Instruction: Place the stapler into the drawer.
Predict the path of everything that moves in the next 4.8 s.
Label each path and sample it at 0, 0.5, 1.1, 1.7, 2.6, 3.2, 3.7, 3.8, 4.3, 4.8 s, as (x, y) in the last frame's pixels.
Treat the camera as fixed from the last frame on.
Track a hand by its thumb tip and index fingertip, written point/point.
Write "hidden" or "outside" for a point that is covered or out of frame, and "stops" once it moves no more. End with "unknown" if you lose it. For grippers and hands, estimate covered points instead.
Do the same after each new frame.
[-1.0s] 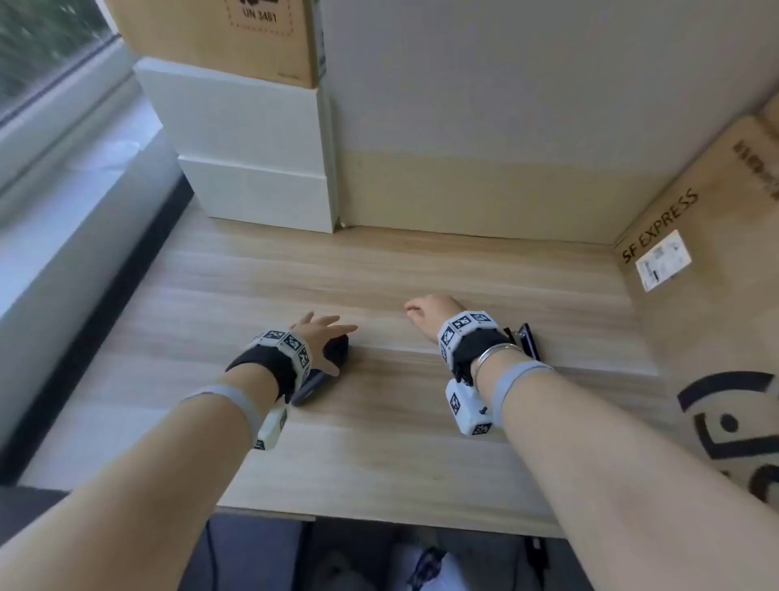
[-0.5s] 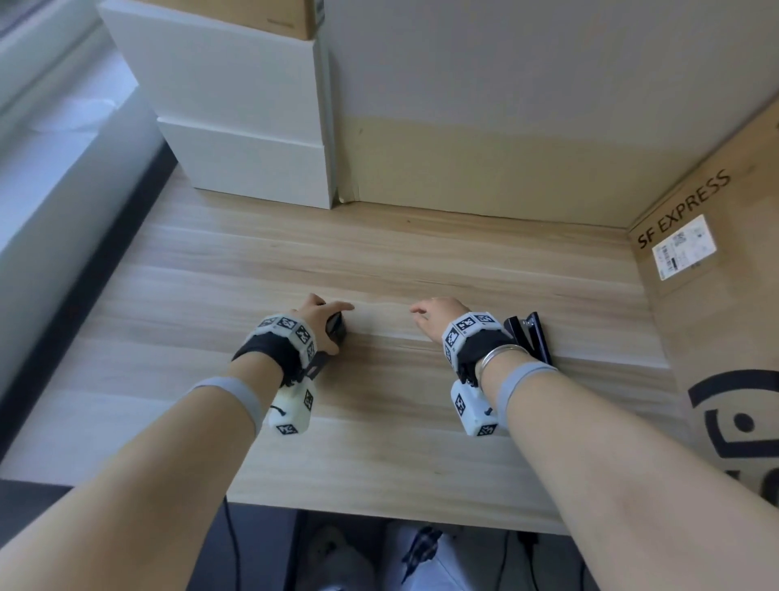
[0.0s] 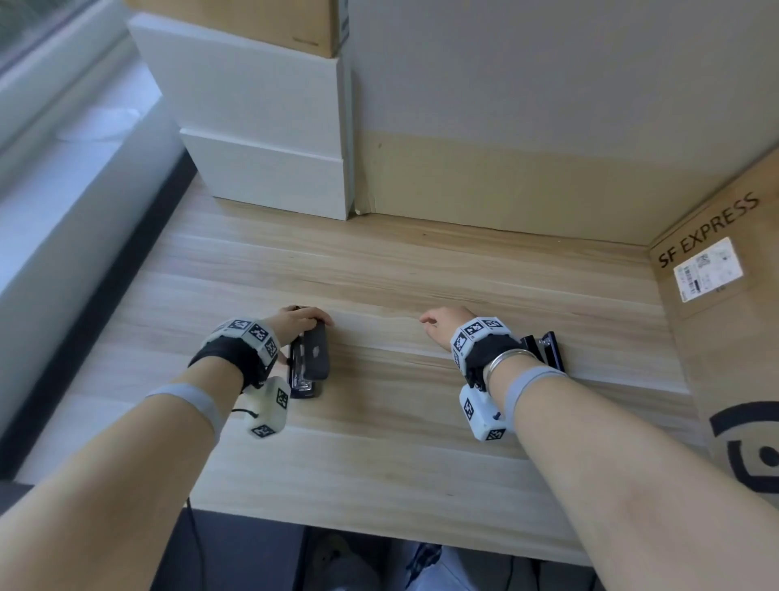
dark gray stapler: (309, 358) (299, 363) (284, 355) (108, 515) (144, 580) (166, 577) outside stops
left hand: (316, 327)/(331, 330) (286, 351)/(314, 338) (274, 364)/(266, 345) (111, 537)/(87, 538) outside outside (134, 590)/(118, 581) (100, 590)/(96, 579) (179, 437)/(197, 419) (348, 367)/(366, 363)
right hand: (430, 322)/(422, 318) (410, 324)/(403, 323) (392, 340)/(386, 341) (312, 384)/(306, 366) (251, 437)/(246, 396) (253, 439)/(249, 397) (255, 440)/(250, 399) (256, 440)/(247, 400) (369, 388)/(365, 360) (536, 385)/(557, 342)

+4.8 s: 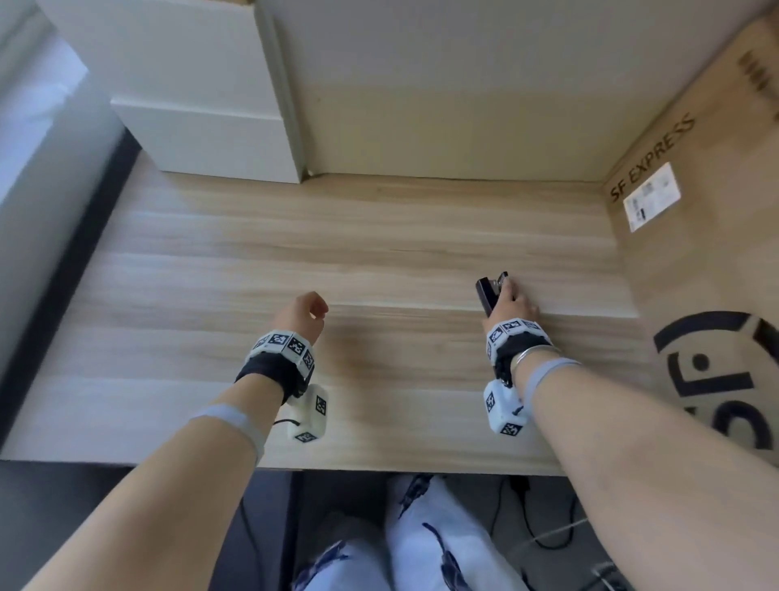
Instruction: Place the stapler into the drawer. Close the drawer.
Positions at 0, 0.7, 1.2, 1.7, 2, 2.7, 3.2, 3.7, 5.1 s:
slim black stapler: (492, 294) (387, 293) (289, 340) (164, 476) (192, 520) (249, 511) (246, 522) (246, 522) hidden
gray drawer with wooden front: (258, 536) (258, 536) (258, 536) (258, 536) (258, 536) (258, 536) (258, 536) (236, 530) (232, 466)
left hand: (309, 323)/(326, 317) (371, 299)/(362, 305) (287, 338)/(272, 327) (155, 494)/(148, 474) (189, 537)/(174, 536) (249, 528)/(235, 520) (232, 540)/(209, 537) outside (203, 471)/(208, 499)
right hand: (492, 322)/(510, 280) (386, 318)/(405, 296) (310, 338)/(318, 323) (274, 367)/(280, 334) (273, 374)/(280, 337) stops

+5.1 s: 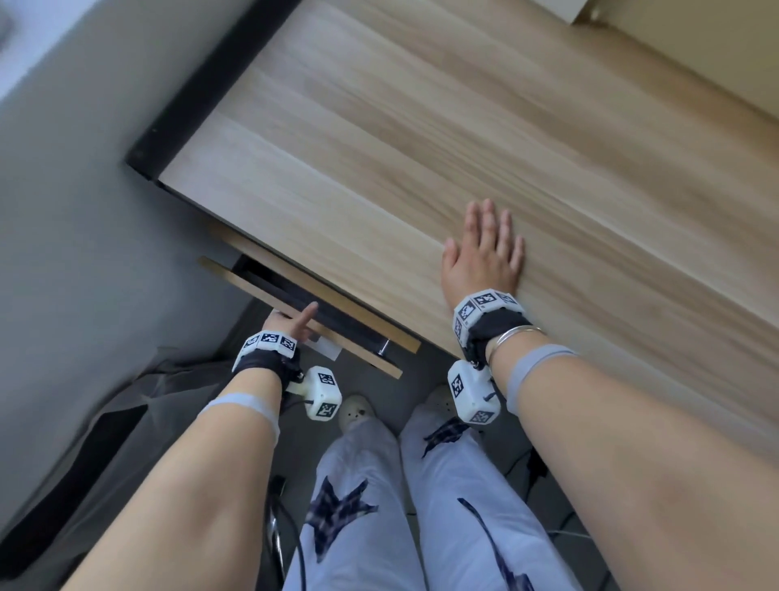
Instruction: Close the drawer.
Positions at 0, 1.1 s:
gray drawer with wooden front: (304, 311) (318, 282)
left hand: (318, 302)/(307, 330) (333, 298)/(312, 300)

